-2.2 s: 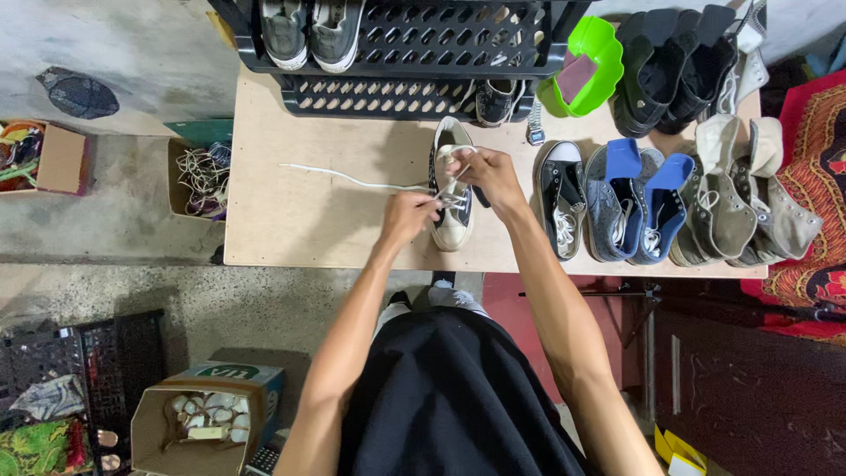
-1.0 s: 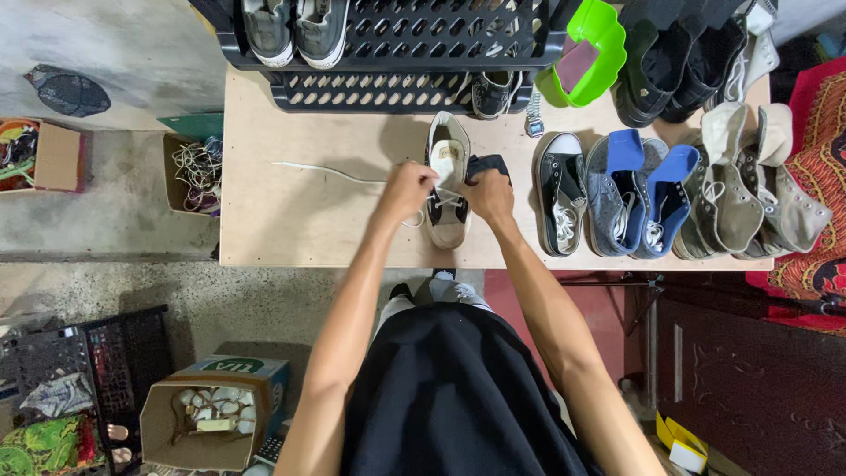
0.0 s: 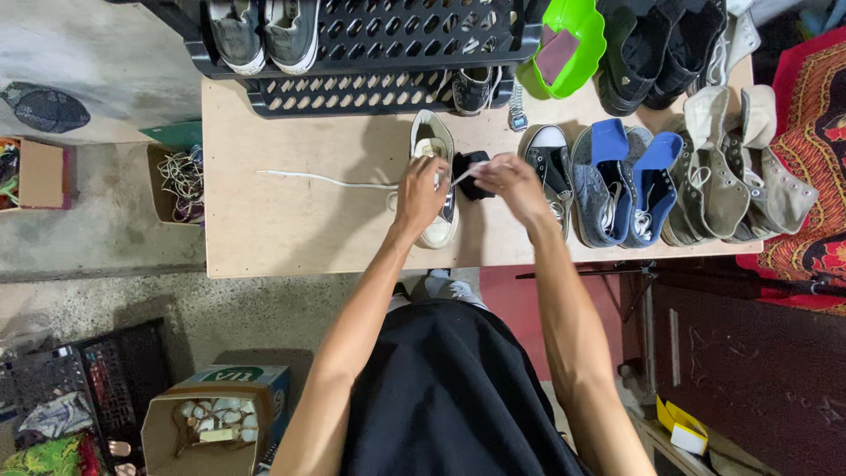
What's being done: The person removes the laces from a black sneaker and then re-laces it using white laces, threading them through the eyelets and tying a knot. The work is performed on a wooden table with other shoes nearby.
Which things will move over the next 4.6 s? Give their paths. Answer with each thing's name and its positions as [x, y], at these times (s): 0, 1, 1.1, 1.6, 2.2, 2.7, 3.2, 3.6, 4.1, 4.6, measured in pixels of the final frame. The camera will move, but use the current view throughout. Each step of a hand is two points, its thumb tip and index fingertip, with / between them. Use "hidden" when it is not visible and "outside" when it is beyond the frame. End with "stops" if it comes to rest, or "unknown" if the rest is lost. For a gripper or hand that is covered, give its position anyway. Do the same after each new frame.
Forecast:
white shoelace: [438, 188] [431, 192] [430, 191] [431, 194] [429, 192] [432, 192] [421, 194] [419, 194] [396, 188] [412, 193]
left hand: [445, 178]/[447, 166] [408, 188]/[407, 180] [405, 189]/[408, 183] [408, 184]/[405, 178] [461, 181]/[464, 167] [438, 175]/[436, 170] [412, 182]/[411, 174] [408, 181]/[408, 174] [332, 177]/[336, 172] [404, 195]/[408, 187]
right hand: [497, 164]/[495, 167] [473, 182]/[468, 180] [477, 181]/[475, 180] [508, 153]/[508, 146] [474, 148]/[458, 150] [460, 177]/[457, 176] [435, 185]/[433, 178] [422, 186]/[420, 179] [431, 186]/[430, 175] [429, 183]/[422, 175]

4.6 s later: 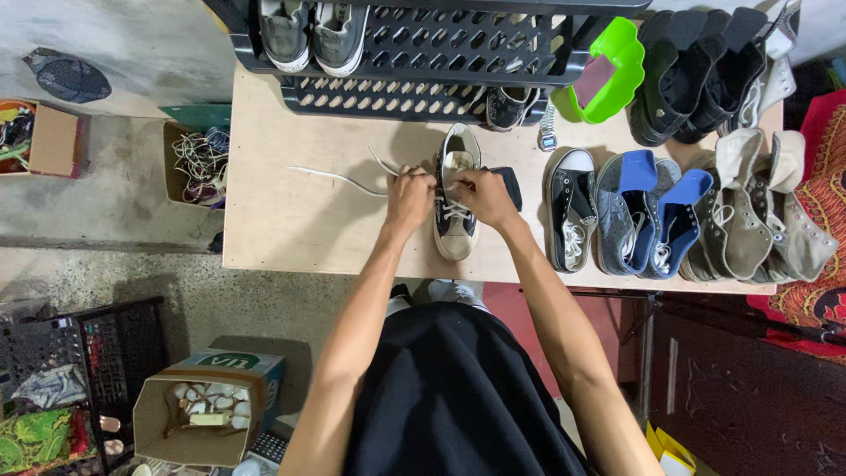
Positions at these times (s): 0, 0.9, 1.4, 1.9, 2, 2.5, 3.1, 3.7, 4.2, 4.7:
white shoelace: [438, 196] [437, 196] [429, 193] [420, 187] [423, 186] [424, 188] [441, 196] stops
left hand: [429, 196]/[433, 189] [425, 189]/[426, 187] [428, 186]/[428, 191] [372, 178]/[379, 182] [396, 183]/[401, 192] [317, 156]/[330, 157] [445, 207]/[447, 217] [458, 166]/[462, 158] [457, 193]/[468, 170] [459, 192]/[474, 159]
right hand: [458, 188]/[452, 179] [478, 187]/[465, 181] [471, 192]/[462, 185] [466, 193]/[459, 184] [465, 194]/[458, 186] [472, 194]/[464, 186] [478, 166]/[461, 170] [468, 191]/[463, 184] [481, 187]/[481, 186] [483, 186]/[475, 187]

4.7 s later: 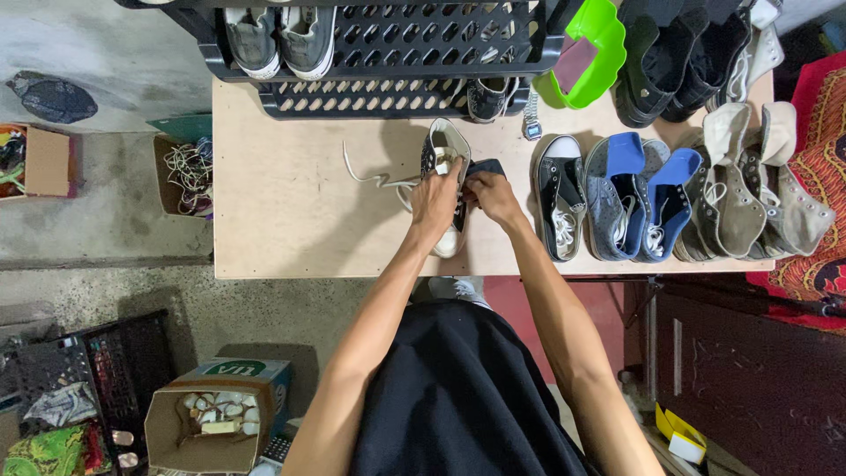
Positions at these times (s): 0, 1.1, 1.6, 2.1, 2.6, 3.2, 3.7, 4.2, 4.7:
white shoelace: [431, 192] [448, 193] [446, 189] [445, 196] [439, 197] [429, 200] [429, 201] [413, 187] [423, 192]
left hand: [445, 189]/[458, 155] [433, 178]/[432, 171] [404, 184]/[403, 174] [464, 182]/[466, 175] [428, 171]/[419, 166] [416, 184]/[414, 177] [414, 188]/[417, 178] [336, 179]/[329, 168] [396, 186]/[401, 184]
right hand: [470, 181]/[462, 183] [484, 181]/[479, 185] [506, 180]/[508, 177] [480, 175]/[470, 163] [460, 185]/[458, 179] [436, 181]/[439, 184] [430, 186]/[433, 185] [447, 188]/[445, 181] [449, 175]/[441, 167]

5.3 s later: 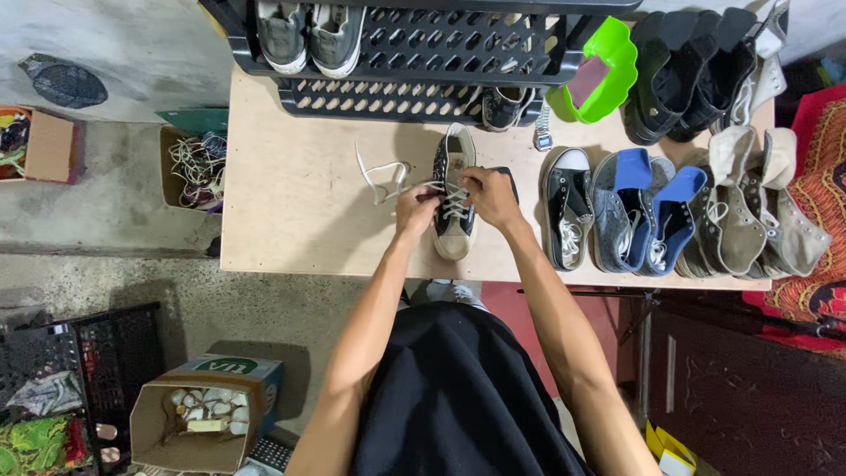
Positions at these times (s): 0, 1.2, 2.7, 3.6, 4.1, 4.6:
white shoelace: [435, 193] [417, 196] [451, 193] stops
left hand: [438, 199]/[439, 196] [338, 155]/[344, 144] [450, 187]/[459, 167] [453, 188]/[460, 163] [428, 177]/[436, 153] [414, 182]/[418, 177]
right hand: [468, 182]/[460, 176] [443, 190]/[434, 184] [473, 181]/[476, 179] [530, 154]/[522, 158] [478, 187]/[478, 182] [523, 181]/[520, 179]

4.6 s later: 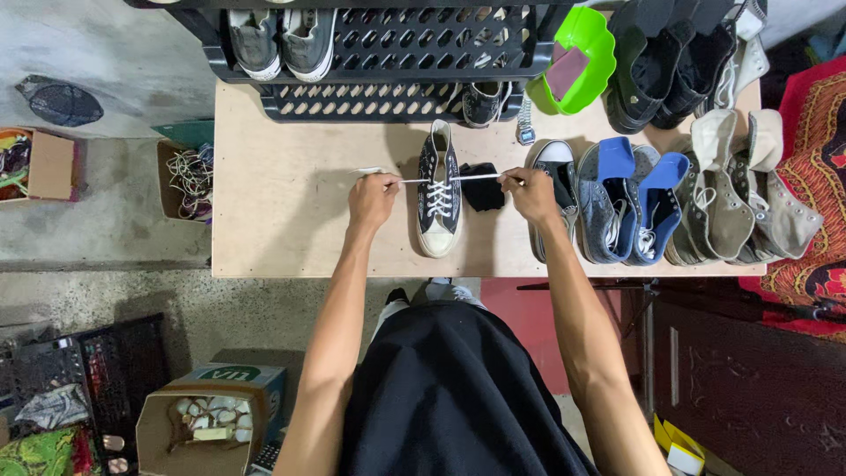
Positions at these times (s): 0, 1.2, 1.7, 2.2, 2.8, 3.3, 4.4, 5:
white shoelace: [438, 190] [426, 200] [425, 203] [417, 192] [420, 192] [427, 189] [434, 191] [434, 193]
left hand: [397, 186]/[401, 181] [412, 179]/[416, 172] [407, 183]/[413, 168] [355, 173]/[342, 152] [373, 179]/[376, 168] [418, 180]/[422, 181] [436, 200]/[435, 201] [422, 177]/[423, 170]
right hand: [505, 180]/[502, 178] [430, 179]/[429, 176] [432, 189]/[429, 180] [446, 186]/[441, 172] [458, 185]/[437, 173] [456, 181]/[438, 171] [454, 166]/[439, 169] [471, 159]/[459, 157]

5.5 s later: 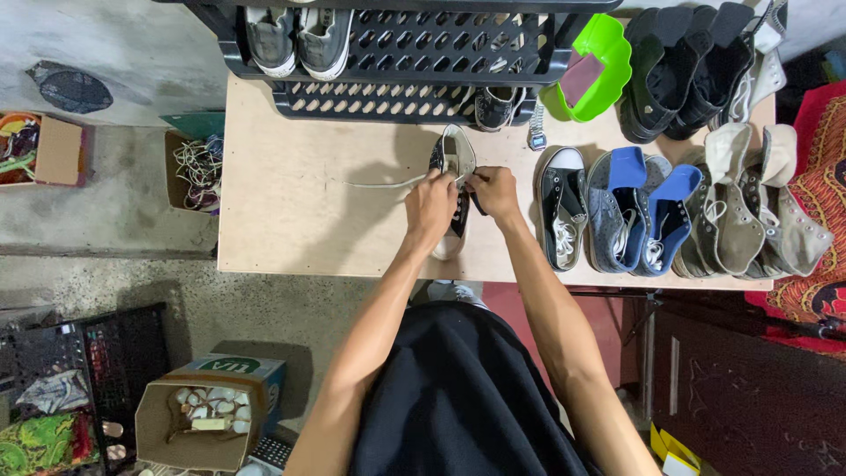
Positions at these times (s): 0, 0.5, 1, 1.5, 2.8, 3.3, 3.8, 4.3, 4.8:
left hand: [452, 185]/[453, 184] [451, 186]/[450, 181] [449, 182]/[453, 176] [448, 186]/[452, 172] [410, 169]/[393, 148] [427, 175]/[429, 164] [427, 178]/[429, 162] [405, 175]/[413, 163] [400, 183]/[399, 184]
right hand: [470, 177]/[469, 179] [471, 177]/[466, 178] [472, 177]/[465, 176] [505, 163]/[501, 164] [540, 161]/[523, 170] [450, 177]/[447, 169] [444, 185]/[440, 176] [451, 186]/[446, 162] [475, 181]/[452, 166]

